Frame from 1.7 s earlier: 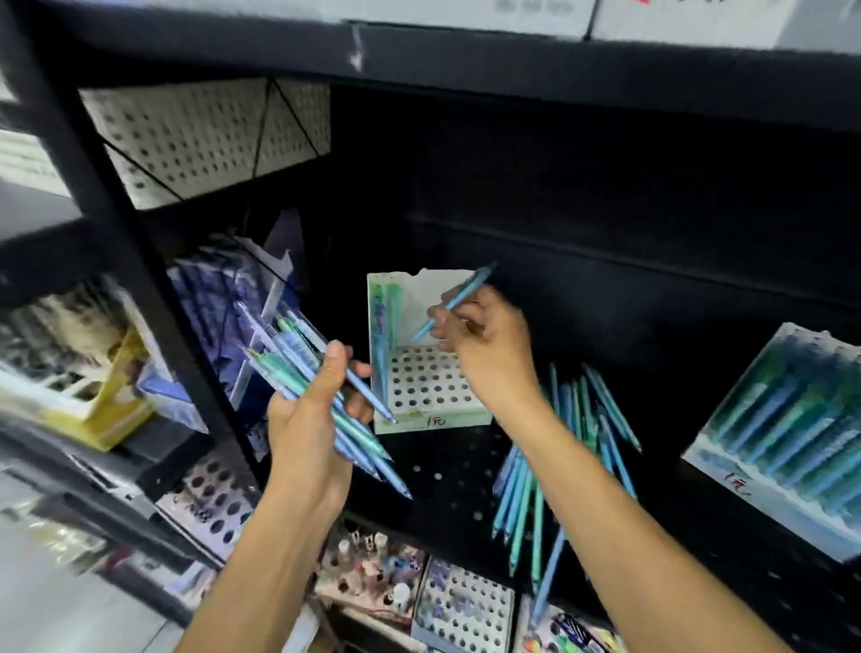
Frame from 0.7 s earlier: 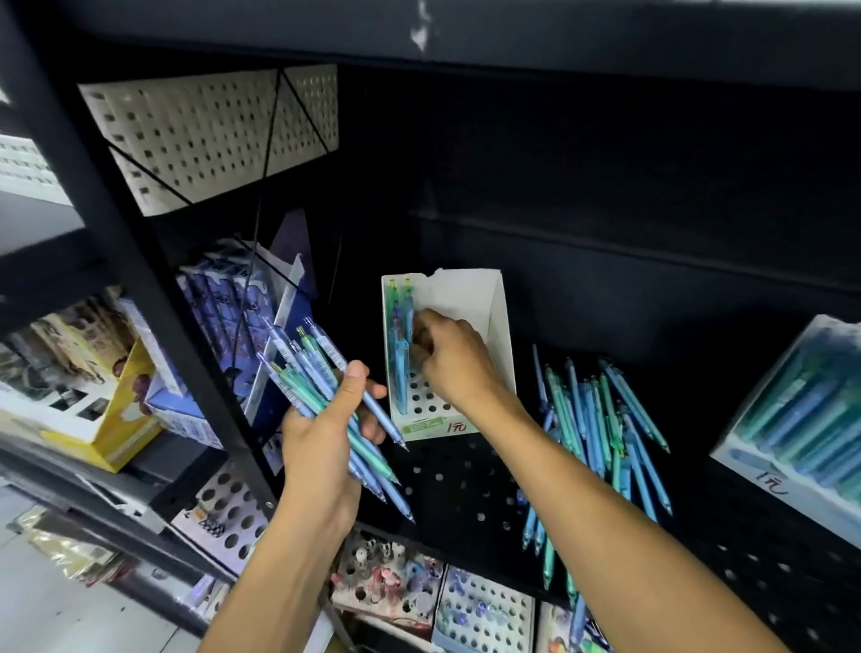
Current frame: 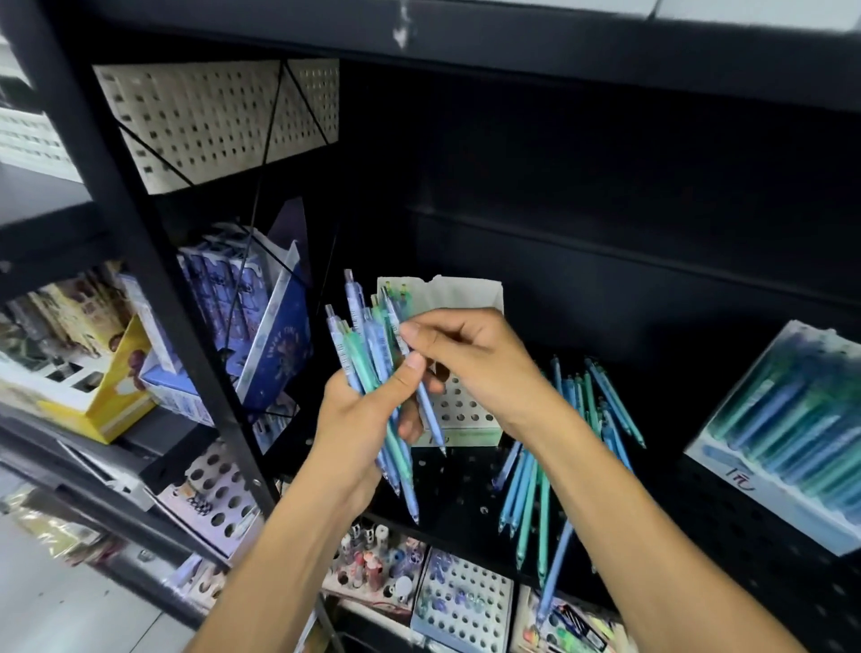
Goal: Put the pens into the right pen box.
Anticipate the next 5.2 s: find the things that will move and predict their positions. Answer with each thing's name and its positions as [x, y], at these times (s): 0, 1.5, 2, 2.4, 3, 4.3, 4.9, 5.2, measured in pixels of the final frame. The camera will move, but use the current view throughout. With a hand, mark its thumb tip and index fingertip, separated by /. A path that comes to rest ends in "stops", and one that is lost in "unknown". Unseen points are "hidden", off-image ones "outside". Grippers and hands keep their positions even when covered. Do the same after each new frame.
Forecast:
bunch of blue and green pens: [379, 390] [381, 410] [378, 408] [317, 407] [329, 402] [319, 419] [337, 415] [337, 404]
mint green pen: hidden hidden [418, 332] [430, 333] [396, 355] hidden hidden hidden
mint green pen: hidden hidden hidden hidden hidden hidden [349, 428] [348, 410]
left hand: [418, 356]/[423, 365] [433, 393]/[422, 397] [420, 391]/[430, 390] [345, 370]/[357, 368] [365, 371]/[377, 372] [347, 384]/[360, 386] [352, 356]/[362, 420] [356, 347]/[366, 403]
right hand: [411, 331]/[401, 338] [390, 331]/[388, 340] [432, 281]/[430, 285] [439, 302]/[442, 304] [383, 335]/[406, 342] [393, 350]/[394, 346] [370, 469]/[388, 451] [376, 479]/[379, 453]

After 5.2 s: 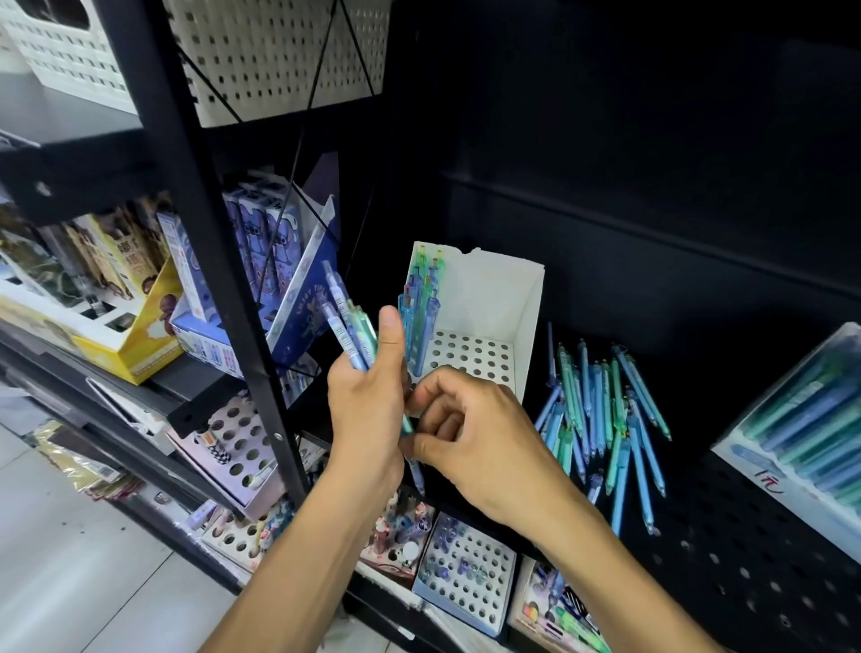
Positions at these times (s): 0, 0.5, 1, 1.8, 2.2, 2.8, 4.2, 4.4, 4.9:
bunch of blue and green pens: [369, 364] [352, 373] [341, 383] [363, 377] [360, 372] [356, 358] [426, 402] [386, 408] [358, 396]
mint green pen: [382, 370] [483, 317] [445, 326] [413, 341] stops
periwinkle blue pen: hidden hidden hidden [399, 431] [441, 455] [459, 284] hidden [447, 298] hidden
periwinkle blue pen: hidden hidden hidden hidden hidden hidden [459, 319] [531, 248] [452, 302]
mint green pen: hidden hidden hidden hidden hidden [378, 370] [439, 436] [394, 422] [365, 395]
left hand: [392, 308]/[398, 366] [380, 313]/[368, 357] [366, 324]/[361, 364] [368, 319]/[392, 345] [346, 312]/[374, 335] [363, 315]/[388, 344] [472, 376]/[486, 396] [414, 361]/[435, 378] [381, 346]/[407, 361]
right hand: [401, 442]/[407, 417] [449, 342]/[449, 343] [417, 349]/[433, 364] [401, 447]/[410, 426] [455, 479]/[448, 452] [449, 289]/[458, 292] [477, 267]/[468, 270] [538, 219]/[543, 234] [446, 280]/[458, 297]

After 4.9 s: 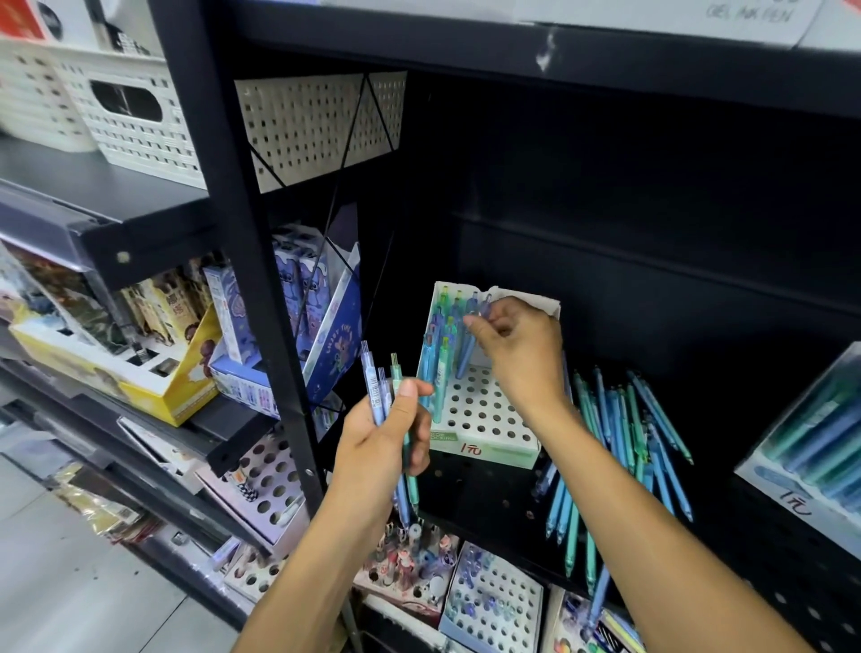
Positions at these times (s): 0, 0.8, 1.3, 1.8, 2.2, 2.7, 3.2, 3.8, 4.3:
bunch of blue and green pens: [390, 431] [435, 428] [373, 415] [381, 421] [420, 420] hidden hidden hidden hidden
mint green pen: [405, 431] [476, 404] [480, 342] [460, 350] [462, 343] [462, 343] hidden hidden hidden
periwinkle blue pen: hidden hidden hidden [389, 427] [428, 414] [512, 334] [458, 360] hidden hidden
periwinkle blue pen: hidden hidden hidden [374, 408] [418, 407] [368, 394] [387, 406] [449, 391] [470, 374]
left hand: [410, 382]/[434, 395] [475, 395]/[496, 397] [392, 372]/[411, 386] [403, 380]/[422, 389] [446, 445]/[462, 415] [392, 418]/[421, 384] [415, 430]/[442, 406] [459, 431]/[455, 396] [476, 443]/[424, 361]
right hand: [465, 316]/[477, 331] [482, 339]/[477, 342] [487, 306]/[492, 306] [460, 326]/[474, 328] [432, 392]/[428, 378] [513, 302]/[539, 312] [445, 342]/[467, 346] [464, 362]/[464, 347] [473, 352]/[489, 351]

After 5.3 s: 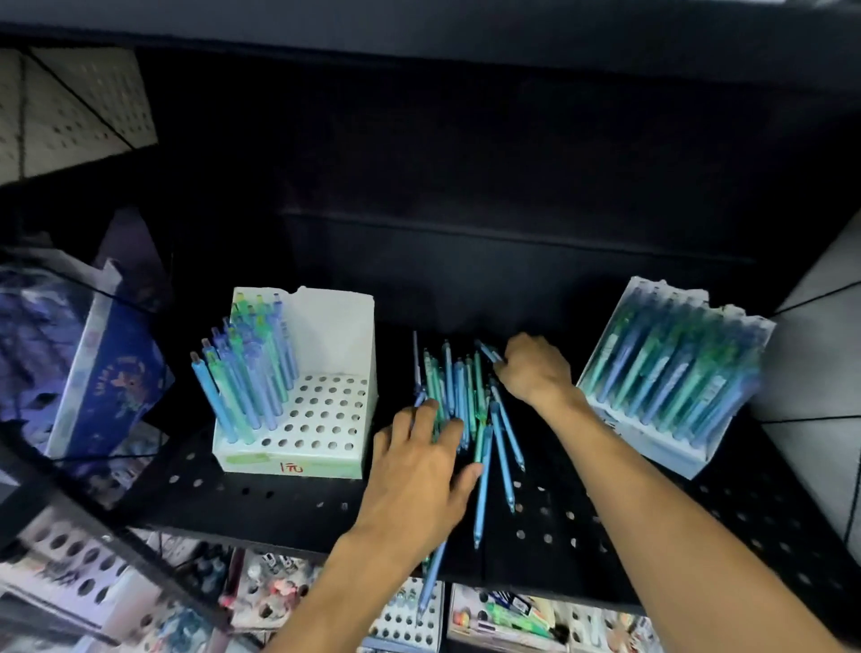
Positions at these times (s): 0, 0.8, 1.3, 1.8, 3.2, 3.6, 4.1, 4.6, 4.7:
bunch of light blue and green pens: hidden [456, 390] [429, 421] [400, 436] [450, 441] [447, 442] [441, 436] [408, 437] [410, 438]
teal green pen: [511, 370] [506, 411] [437, 423] hidden hidden hidden hidden hidden hidden
periwinkle blue pen: [436, 563] [436, 563] [436, 563] [460, 532] hidden hidden hidden hidden hidden
small bunch of blue pens: [503, 438] [503, 438] [503, 438] [503, 438] [552, 449] [551, 439] [498, 441] hidden hidden
mint green pen: hidden hidden hidden hidden [499, 450] [499, 450] [510, 455] [517, 458] [543, 442]
left hand: [477, 454]/[457, 410] [449, 358]/[475, 361] [420, 373]/[441, 384] [421, 391]/[423, 405] [466, 428]/[470, 407] [480, 420]/[477, 411] [474, 385]/[493, 411] [429, 390]/[442, 398] [435, 391]/[439, 392]
right hand: [500, 363]/[512, 361] [476, 377]/[473, 378] [463, 425]/[458, 430] [450, 486]/[487, 509] [519, 446]/[551, 442] [534, 441]/[555, 445] [480, 423]/[489, 451] [503, 447]/[529, 454] [524, 434]/[547, 445]

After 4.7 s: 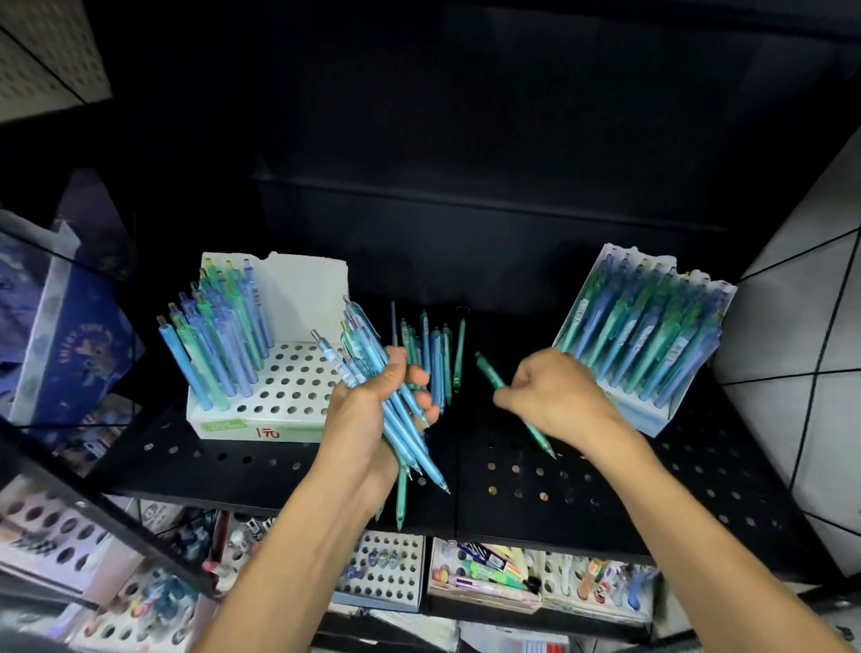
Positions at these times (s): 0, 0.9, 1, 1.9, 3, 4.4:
bunch of light blue and green pens: [383, 400] [329, 377] [316, 374] [290, 410] [292, 410] [147, 424]
mint green pen: hidden [476, 394] [477, 378] [429, 434] [358, 389] hidden
small bunch of green and blue pens: hidden [393, 454] [393, 454] [400, 443] [313, 455] hidden
left hand: [408, 354]/[412, 356] [363, 329]/[361, 363] [355, 329]/[343, 352] [327, 366]/[286, 370] [321, 373]/[306, 388] [171, 380]/[187, 386]
right hand: [497, 397]/[518, 407] [485, 384]/[479, 385] [484, 375]/[480, 374] [409, 450]/[435, 456] [323, 390]/[335, 433] [270, 273]/[277, 279]

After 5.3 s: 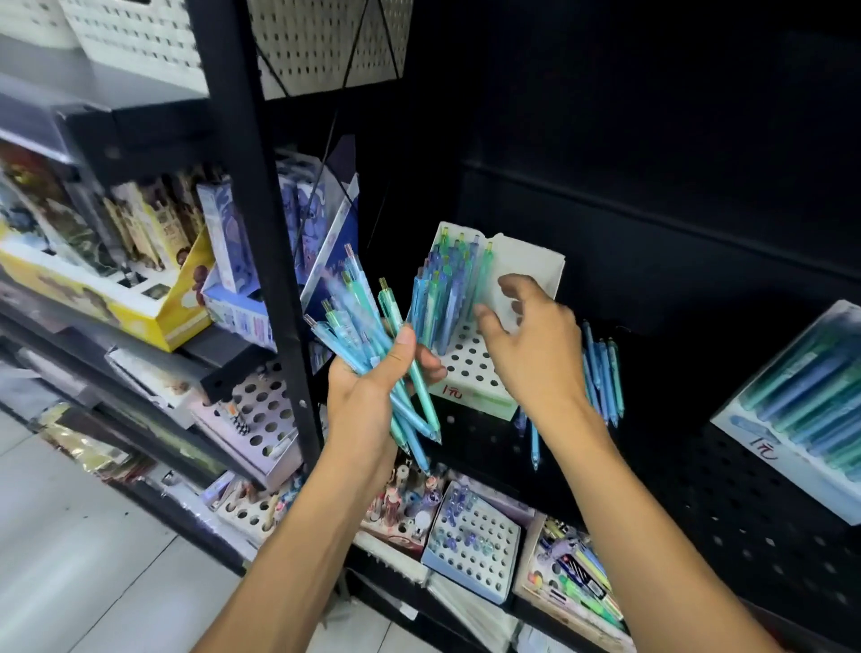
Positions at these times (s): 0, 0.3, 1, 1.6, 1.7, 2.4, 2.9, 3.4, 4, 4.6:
bunch of light blue and green pens: [377, 366] [376, 500] outside outside outside outside outside [307, 611] [382, 410] [382, 339]
mint green pen: hidden hidden outside outside outside outside outside [422, 606] [547, 382] [486, 274]
left hand: [408, 337]/[407, 342] [410, 462]/[393, 459] outside outside outside outside outside [347, 573]/[336, 554] [423, 374]/[412, 375] [415, 305]/[408, 312]
right hand: [479, 314]/[500, 288] [502, 493]/[533, 407] outside outside outside outside outside outside [556, 387]/[543, 363] [491, 262]/[482, 281]

